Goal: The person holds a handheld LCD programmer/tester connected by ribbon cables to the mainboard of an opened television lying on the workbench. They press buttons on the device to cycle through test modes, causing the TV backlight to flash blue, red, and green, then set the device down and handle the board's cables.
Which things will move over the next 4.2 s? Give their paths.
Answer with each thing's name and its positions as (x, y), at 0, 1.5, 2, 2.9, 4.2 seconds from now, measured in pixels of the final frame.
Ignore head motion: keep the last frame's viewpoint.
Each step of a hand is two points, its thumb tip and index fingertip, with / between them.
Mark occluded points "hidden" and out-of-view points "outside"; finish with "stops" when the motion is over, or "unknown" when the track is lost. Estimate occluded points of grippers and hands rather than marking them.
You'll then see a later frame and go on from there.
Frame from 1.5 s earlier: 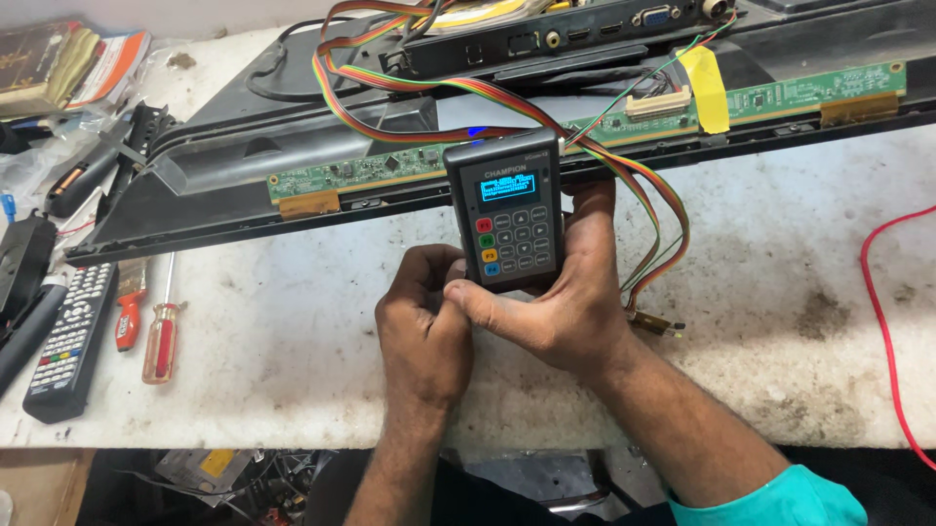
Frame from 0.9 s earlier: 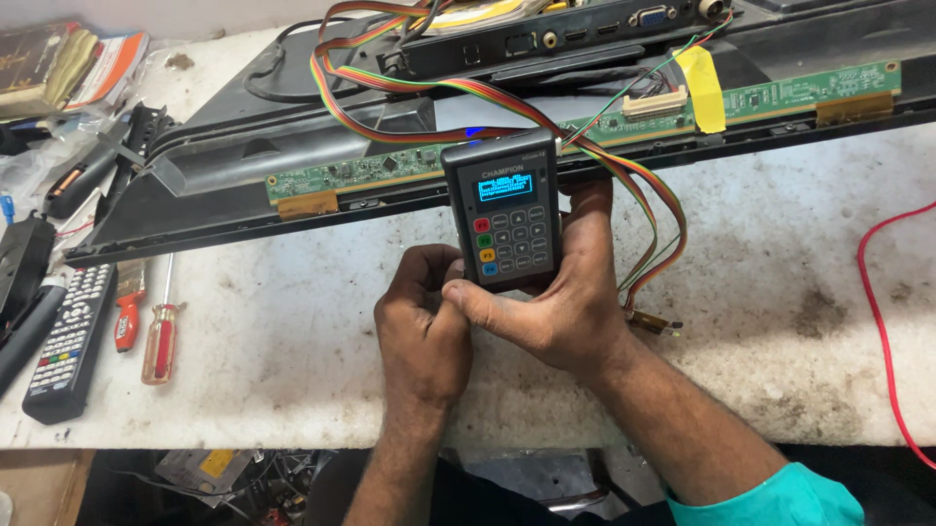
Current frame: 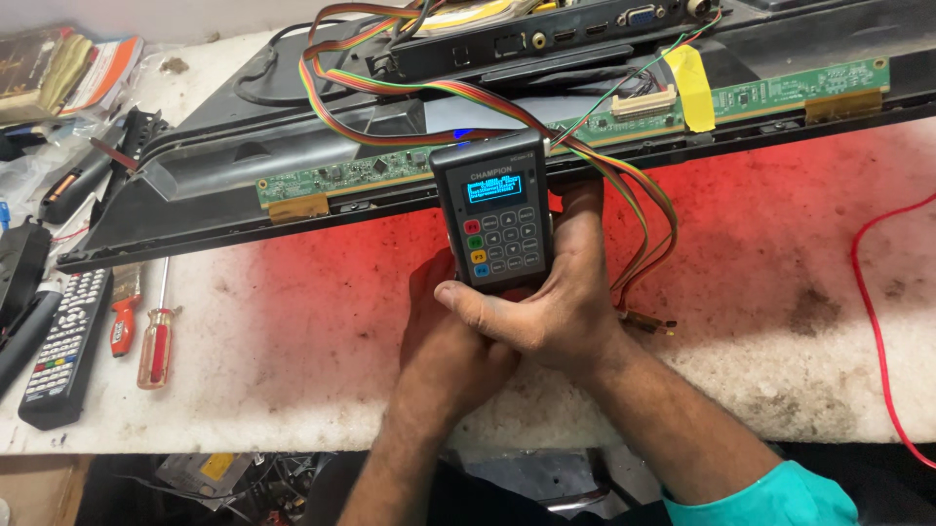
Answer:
right hand: (444, 291)/(519, 171) (442, 287)/(507, 175) (441, 288)/(502, 169) (444, 287)/(501, 177) (441, 285)/(495, 179)

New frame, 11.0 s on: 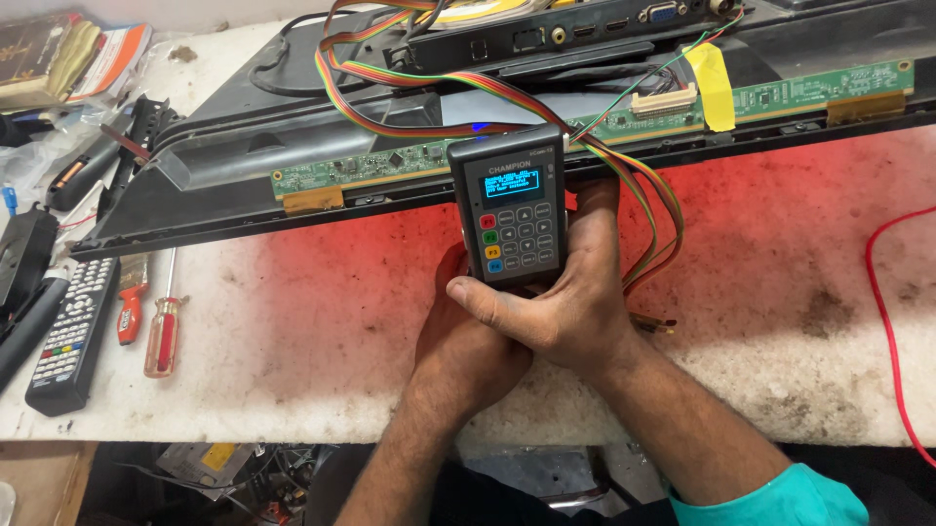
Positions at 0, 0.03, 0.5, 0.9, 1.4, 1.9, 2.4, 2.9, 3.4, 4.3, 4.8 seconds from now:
right hand: (462, 292)/(512, 186) (461, 292)/(512, 186) (461, 291)/(500, 197) (459, 287)/(517, 180) (460, 289)/(526, 176) (456, 288)/(530, 169) (458, 290)/(521, 169) (458, 289)/(524, 167) (457, 288)/(515, 178) (457, 290)/(518, 182) (457, 289)/(525, 169)

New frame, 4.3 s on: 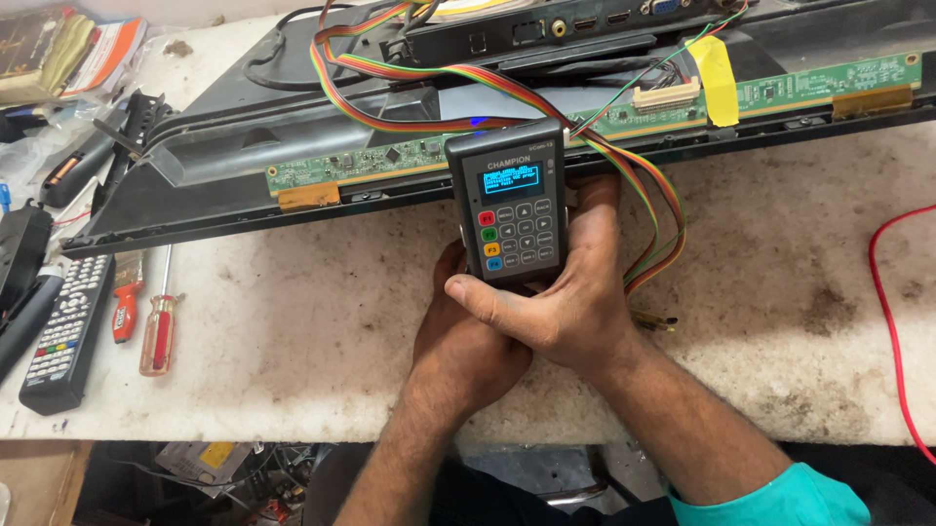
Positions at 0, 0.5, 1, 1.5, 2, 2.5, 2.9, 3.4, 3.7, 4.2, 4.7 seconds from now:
right hand: (457, 288)/(519, 178) (456, 287)/(526, 164) (459, 289)/(520, 180) (456, 289)/(516, 180) (460, 288)/(540, 171) (457, 288)/(535, 165) (462, 289)/(524, 179) (457, 287)/(512, 181) (460, 287)/(519, 178) (457, 287)/(529, 169) (461, 289)/(532, 173)

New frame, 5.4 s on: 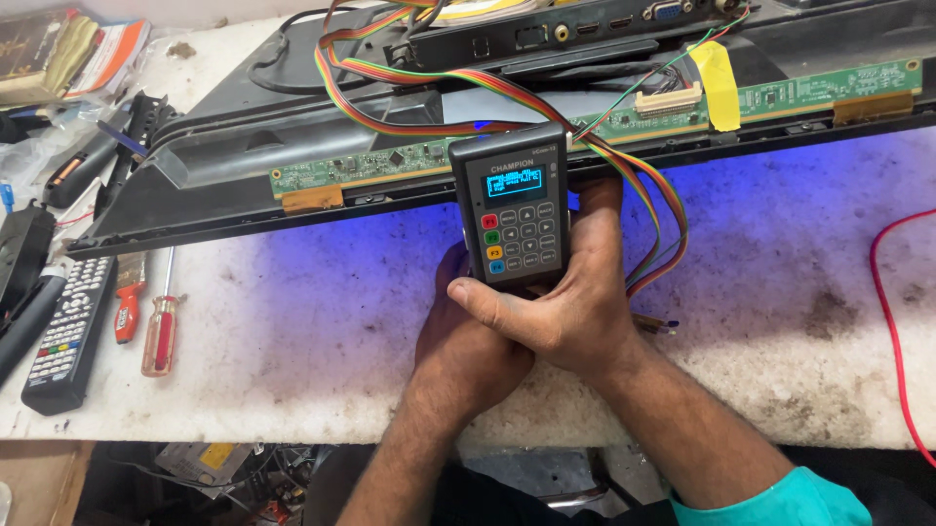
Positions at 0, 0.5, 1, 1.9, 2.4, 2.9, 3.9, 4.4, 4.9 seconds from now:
left hand: (538, 313)/(566, 279) (538, 312)/(565, 278) (533, 316)/(559, 278) (533, 323)/(560, 283) (527, 301)/(542, 265) (469, 271)/(485, 248) (433, 264)/(453, 223) (482, 238)/(480, 214) (502, 243)/(486, 212)
right hand: (455, 292)/(500, 192) (462, 293)/(517, 177) (459, 292)/(506, 188) (460, 292)/(519, 175) (460, 290)/(522, 177) (463, 289)/(537, 168) (459, 288)/(540, 155) (471, 278)/(539, 162) (458, 284)/(541, 163)

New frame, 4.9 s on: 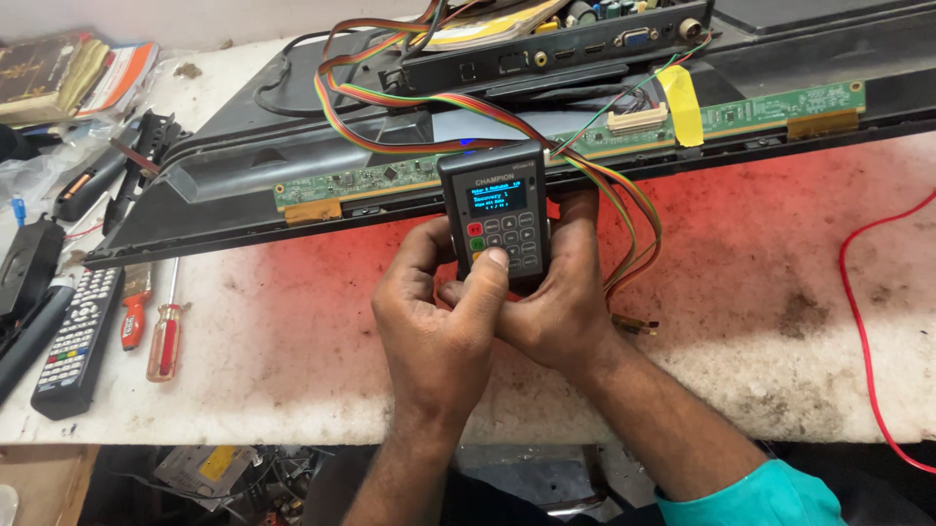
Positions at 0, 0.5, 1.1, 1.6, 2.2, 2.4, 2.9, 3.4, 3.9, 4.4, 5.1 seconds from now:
left hand: (492, 253)/(477, 223) (520, 237)/(500, 224) (524, 239)/(500, 228) (524, 236)/(501, 231) (493, 244)/(496, 227) (502, 242)/(493, 228) (498, 252)/(489, 233) (472, 281)/(471, 258) (476, 279)/(474, 251) (458, 275)/(455, 243) (447, 271)/(451, 225)
right hand: (451, 292)/(528, 177) (480, 251)/(529, 173) (483, 251)/(531, 177) (487, 250)/(533, 177) (460, 278)/(530, 171) (457, 281)/(532, 174) (457, 287)/(532, 172) (449, 291)/(514, 180) (449, 291)/(511, 181) stops

